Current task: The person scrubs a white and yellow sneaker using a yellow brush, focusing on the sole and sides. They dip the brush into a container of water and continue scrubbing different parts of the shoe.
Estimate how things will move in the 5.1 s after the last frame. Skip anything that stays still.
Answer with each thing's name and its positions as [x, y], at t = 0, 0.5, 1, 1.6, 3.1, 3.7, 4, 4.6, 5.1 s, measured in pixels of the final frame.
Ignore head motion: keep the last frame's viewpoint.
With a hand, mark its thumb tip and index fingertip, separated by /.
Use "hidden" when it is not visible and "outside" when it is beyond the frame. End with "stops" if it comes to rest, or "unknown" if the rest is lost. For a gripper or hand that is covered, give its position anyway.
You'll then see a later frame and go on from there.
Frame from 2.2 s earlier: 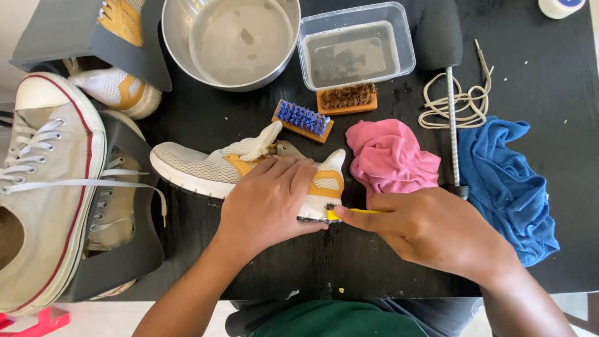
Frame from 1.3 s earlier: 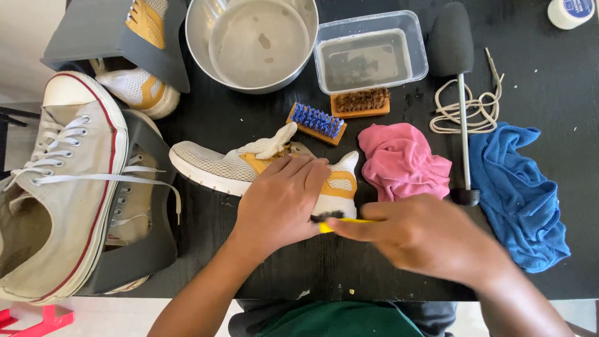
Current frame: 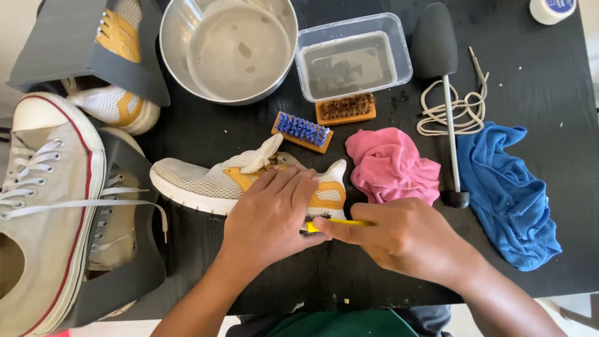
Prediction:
white and yellow mesh sneaker: [243, 187] [244, 185] [242, 186] [244, 184] [245, 184] [246, 187] [252, 188] [287, 225] [253, 261]
yellow long-handled brush: [348, 223] [376, 222] [348, 215] [353, 219] [361, 223] [386, 215] [410, 186] [430, 162] [354, 233]
left hand: [330, 224]/[314, 184] [328, 237]/[311, 186] [326, 240]/[311, 184] [328, 240]/[312, 185] [325, 239]/[311, 184] [326, 236]/[324, 197] [322, 224]/[342, 218] [337, 262]/[330, 253] outside
right hand: [362, 222]/[317, 221] [389, 226]/[340, 221] [345, 223]/[315, 218] [352, 223]/[318, 218] [370, 225]/[328, 223] [398, 214]/[359, 216] [402, 190]/[376, 179] [415, 170]/[418, 160] [337, 266]/[335, 237]

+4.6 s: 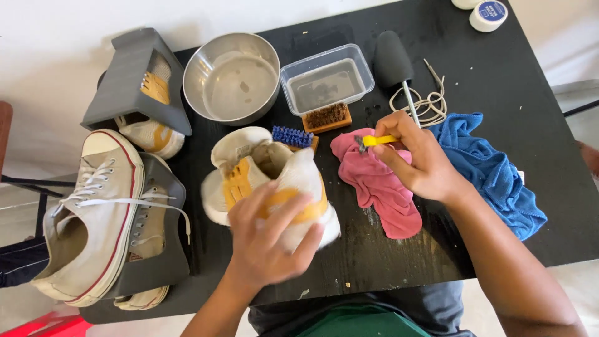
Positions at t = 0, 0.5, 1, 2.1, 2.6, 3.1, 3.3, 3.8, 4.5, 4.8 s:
white and yellow mesh sneaker: [271, 187] [251, 224] [262, 193] [264, 191] [263, 192] [266, 192] [267, 193] [261, 192] stops
yellow long-handled brush: [386, 139] [330, 199] [295, 210] [294, 204] [289, 230] [300, 199] [284, 240] [295, 201] [300, 211] [298, 211]
left hand: [316, 219]/[304, 204] [284, 295]/[198, 311] [280, 268]/[242, 253] [287, 271]/[247, 250] [284, 271]/[246, 253] [287, 271]/[252, 253] [281, 272]/[256, 253] [281, 269]/[254, 251] stops
right hand: [375, 147]/[377, 140] [318, 225]/[317, 207] [271, 262]/[295, 245] [274, 256]/[289, 241] [263, 281]/[285, 267] [279, 251]/[295, 235] [256, 284]/[281, 272] [265, 246]/[290, 232] [279, 258]/[294, 237] [276, 261]/[290, 243]

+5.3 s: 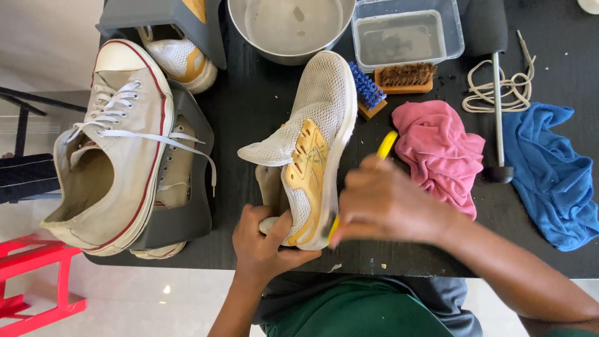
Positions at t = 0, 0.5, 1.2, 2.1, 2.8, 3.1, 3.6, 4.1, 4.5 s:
yellow long-handled brush: [361, 187] [362, 186] [360, 187] [352, 201] [351, 202] [373, 172] [379, 148] [375, 162] [410, 125]
left hand: [323, 239]/[292, 213] [323, 241]/[289, 213] [321, 240]/[289, 212] [328, 252]/[279, 218] [327, 247]/[284, 219] stops
right hand: [330, 245]/[352, 225] [335, 244]/[356, 223] [333, 243]/[353, 223] [317, 257]/[341, 236] [318, 255]/[343, 236] [334, 216]/[351, 208] [334, 194]/[348, 184] [328, 210]/[346, 201] [343, 145]/[376, 148]

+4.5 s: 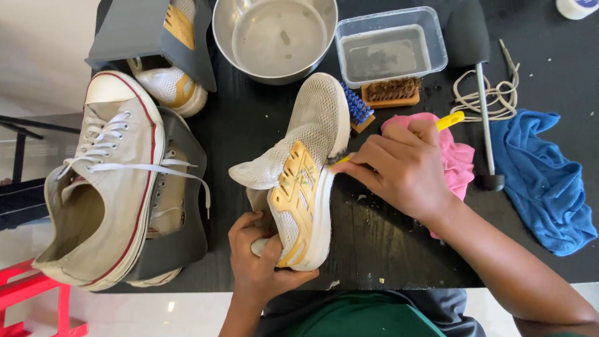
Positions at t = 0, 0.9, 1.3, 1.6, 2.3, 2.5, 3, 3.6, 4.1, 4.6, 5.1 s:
white and yellow mesh sneaker: [296, 175] [299, 177] [303, 177] [308, 177] [309, 178] [311, 179] [302, 180] [278, 188] [261, 145] stops
yellow long-handled brush: [395, 143] [402, 155] [371, 173] [372, 172] [398, 159] [386, 169] [450, 107] [414, 122] [405, 180] [451, 133] [451, 71]
left hand: [321, 261]/[281, 238] [320, 264]/[281, 240] [320, 262]/[284, 239] [323, 264]/[291, 237] [321, 261]/[293, 240] [317, 258]/[293, 241] [321, 266]/[285, 243] [319, 261]/[326, 256] [375, 211]/[380, 180] [412, 113]/[401, 133] [376, 129]/[381, 65]
right hand: [331, 165]/[364, 166] [337, 172]/[368, 175] [325, 220]/[338, 216] [324, 221]/[344, 215] [333, 182]/[356, 183] [327, 201]/[354, 196] [443, 110]/[437, 111] [418, 130]/[419, 125] [402, 184]/[407, 185] [463, 143]/[450, 148] [463, 105]/[468, 90]

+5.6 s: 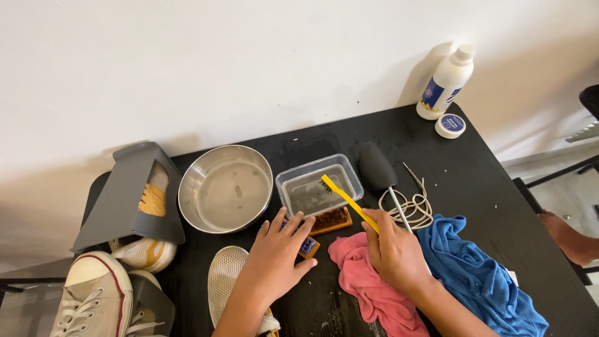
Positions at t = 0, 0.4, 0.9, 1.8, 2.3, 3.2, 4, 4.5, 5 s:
white and yellow mesh sneaker: [232, 286] [232, 286] [232, 286] [232, 286] [232, 286] [232, 286] [232, 286] [232, 286] [249, 320]
clear rectangular plastic container: [319, 186] [319, 186] [319, 186] [319, 186] [316, 199] [316, 196] stops
left hand: [316, 261]/[312, 218] [311, 256]/[312, 228] [310, 253]/[304, 248] [310, 268]/[300, 256] [313, 261]/[303, 248] [309, 251]/[290, 237] [325, 251]/[309, 226] [282, 286]/[281, 258] outside
right hand: [365, 228]/[367, 214] [364, 228]/[365, 214] [363, 228]/[362, 213] [365, 235]/[363, 219] [371, 233]/[368, 218] [375, 229]/[374, 218] [375, 230]/[370, 221] [383, 231]/[375, 214] [382, 225]/[372, 208]

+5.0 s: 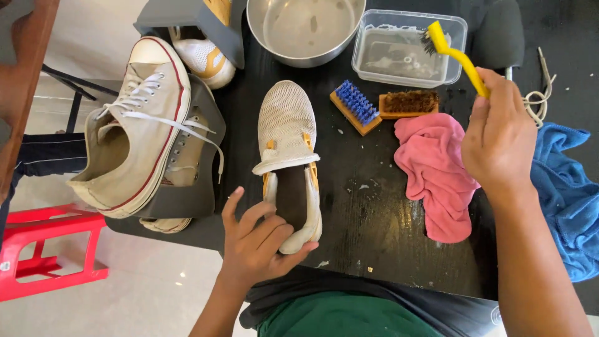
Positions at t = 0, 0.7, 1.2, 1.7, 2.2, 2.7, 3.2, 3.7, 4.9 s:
white and yellow mesh sneaker: [287, 164] [312, 155] [290, 190] [296, 202] [309, 187] [288, 187] [272, 185] [268, 189] [258, 191]
yellow long-handled brush: [462, 59] [480, 78] [432, 125] [392, 141] [358, 139] [404, 139] [404, 205] [383, 206] [394, 204]
left hand: [314, 239]/[286, 238] [378, 182]/[324, 192] [225, 233]/[229, 232] [264, 268]/[248, 281] [364, 263]/[346, 212] [360, 225]/[363, 167] [361, 213]/[352, 157] stops
right hand: [484, 99]/[481, 74] [499, 98]/[488, 110] [445, 129]/[446, 132] [405, 147]/[402, 146] [368, 165]/[362, 157] [426, 141]/[414, 152] [424, 211]/[421, 218] [398, 208]/[406, 220] [408, 206]/[410, 215]

